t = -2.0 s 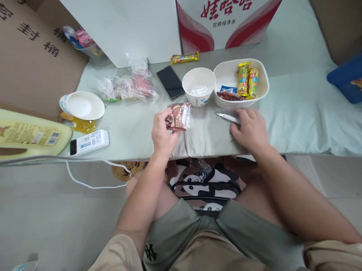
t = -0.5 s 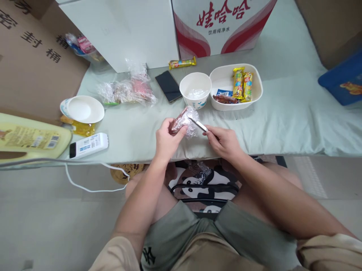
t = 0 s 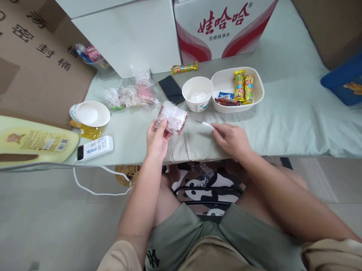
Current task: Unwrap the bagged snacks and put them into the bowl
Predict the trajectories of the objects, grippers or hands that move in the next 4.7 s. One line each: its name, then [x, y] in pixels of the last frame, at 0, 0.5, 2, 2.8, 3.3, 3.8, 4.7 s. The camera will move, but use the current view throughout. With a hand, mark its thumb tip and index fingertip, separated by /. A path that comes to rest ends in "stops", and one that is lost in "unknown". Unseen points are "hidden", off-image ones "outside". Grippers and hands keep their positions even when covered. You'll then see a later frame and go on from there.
brown snack packet: [171, 118] [191, 137] [204, 133] [211, 133] [235, 76] [226, 86] [226, 86]
clear plastic wrap: [173, 117] [192, 134] [192, 140] [191, 142] [195, 145] [181, 142] [189, 142]
white utility knife: [209, 126] [229, 125] stops
left hand: [169, 119]/[164, 123] [188, 133]/[183, 128] [183, 136]/[173, 121] [181, 131]/[175, 127] [176, 132]/[174, 127] [161, 121]/[160, 126] [179, 147]/[180, 135]
right hand: [214, 131]/[208, 129] [209, 135]/[205, 126] [219, 140]/[213, 135] [212, 139]/[210, 131] [240, 73]/[242, 65] [201, 144]/[195, 143] [207, 144]/[202, 134]

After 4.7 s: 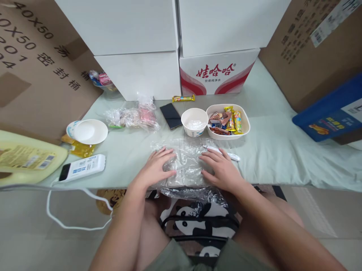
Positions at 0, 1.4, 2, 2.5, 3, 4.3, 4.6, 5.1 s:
clear plastic wrap: [187, 166] [185, 183] [197, 155] [194, 165] [189, 162] [193, 161] [194, 163] [192, 153]
left hand: [176, 171]/[177, 158] [181, 160]/[177, 159] [191, 159]/[194, 154] [181, 162]/[182, 160] [181, 161]/[179, 148] [186, 158]/[182, 152] [176, 153]/[174, 156] [179, 154]/[173, 145]
right hand: [203, 169]/[199, 158] [219, 163]/[213, 146] [202, 155]/[200, 153] [208, 160]/[205, 166] [208, 166]/[196, 166] [203, 159]/[200, 153] [212, 156]/[209, 156] [206, 155]/[208, 151]

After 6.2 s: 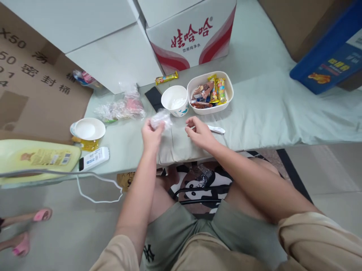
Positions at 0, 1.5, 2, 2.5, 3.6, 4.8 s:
pink snack packet: [134, 106] [134, 106] [138, 111] [141, 104] [168, 132] [182, 144]
clear plastic wrap: [136, 109] [136, 109] [139, 112] [142, 107] [164, 129] [183, 146]
left hand: [165, 120]/[159, 120] [140, 109]/[130, 102] [142, 102]/[136, 108] [151, 112]/[140, 102] [173, 137]/[168, 128] [186, 147]/[184, 131]
right hand: [185, 128]/[185, 125] [175, 136]/[169, 139] [174, 137]/[169, 140] [173, 138]/[169, 141] [171, 149]/[168, 149] [181, 141]/[173, 133]

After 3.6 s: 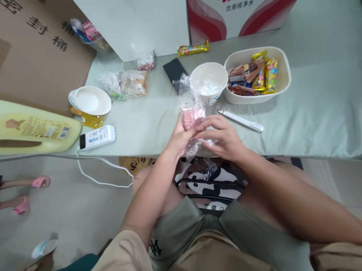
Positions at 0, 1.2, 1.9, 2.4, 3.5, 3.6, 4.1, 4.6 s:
white utility knife: [241, 120] [241, 120] [241, 120] [234, 116] [215, 123] [223, 117] [244, 116] [244, 116]
pink snack packet: [193, 117] [215, 136] [190, 116] [166, 109] [165, 104] [178, 110] [199, 125] [202, 123]
clear plastic wrap: [192, 113] [217, 138] [190, 114] [166, 107] [166, 102] [177, 109] [198, 126] [191, 123]
left hand: [203, 125]/[194, 112] [218, 141]/[214, 120] [196, 120]/[188, 112] [172, 108]/[162, 98] [164, 101]/[156, 99] [173, 105]/[165, 103] [186, 114]/[176, 108] [177, 111]/[172, 126]
right hand: [198, 140]/[193, 140] [216, 132]/[205, 120] [195, 139]/[186, 124] [232, 122]/[233, 112] [214, 126]/[211, 128] [224, 121]/[222, 121] [212, 140]/[205, 130] [215, 138]/[207, 137]

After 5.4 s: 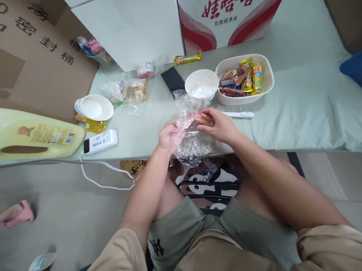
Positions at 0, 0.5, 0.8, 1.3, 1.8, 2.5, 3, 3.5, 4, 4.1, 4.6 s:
pink snack packet: [192, 120] [240, 73] [240, 78] [236, 80] stops
clear plastic wrap: [191, 132] [195, 132] [196, 129] [197, 130] [191, 137] [190, 130] [193, 131] [195, 133] [192, 139] [191, 137] [196, 137]
left hand: [179, 131]/[179, 130] [169, 119]/[167, 123] [172, 119]/[170, 122] [173, 122]/[172, 125] [160, 114]/[161, 130] [161, 115]/[154, 113] [159, 116]/[153, 112] [168, 129]/[165, 125] [155, 125]/[153, 131] [153, 117]/[155, 126] [170, 114]/[166, 125]
right hand: [197, 127]/[197, 117] [236, 89]/[238, 78] [241, 84]/[251, 62] [241, 84]/[238, 78] [197, 124]/[200, 106] [215, 118]/[225, 93] [232, 107]/[232, 94] [228, 118]/[221, 110] [226, 125]/[226, 128] [225, 121]/[224, 123] [225, 119]/[223, 114]

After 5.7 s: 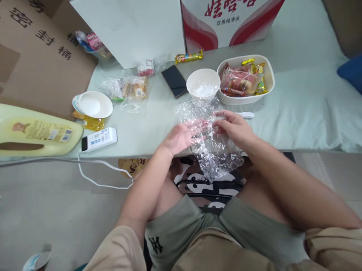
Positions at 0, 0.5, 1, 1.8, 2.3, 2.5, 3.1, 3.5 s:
clear plastic wrap: [208, 138] [202, 138] [203, 132] [198, 131] [202, 126] [201, 122] [205, 134] [205, 120]
left hand: [192, 118]/[201, 123] [192, 123]/[191, 120] [188, 130]/[187, 125] [188, 132]/[179, 113] [188, 121]/[190, 118] [195, 124]/[191, 121] [190, 126]/[189, 130] [188, 121]/[179, 112]
right hand: [212, 122]/[212, 117] [212, 122]/[207, 118] [217, 126]/[215, 128] [209, 129]/[210, 114] [209, 123]/[214, 124] [210, 122]/[215, 122] [217, 118]/[221, 125] [217, 118]/[222, 107]

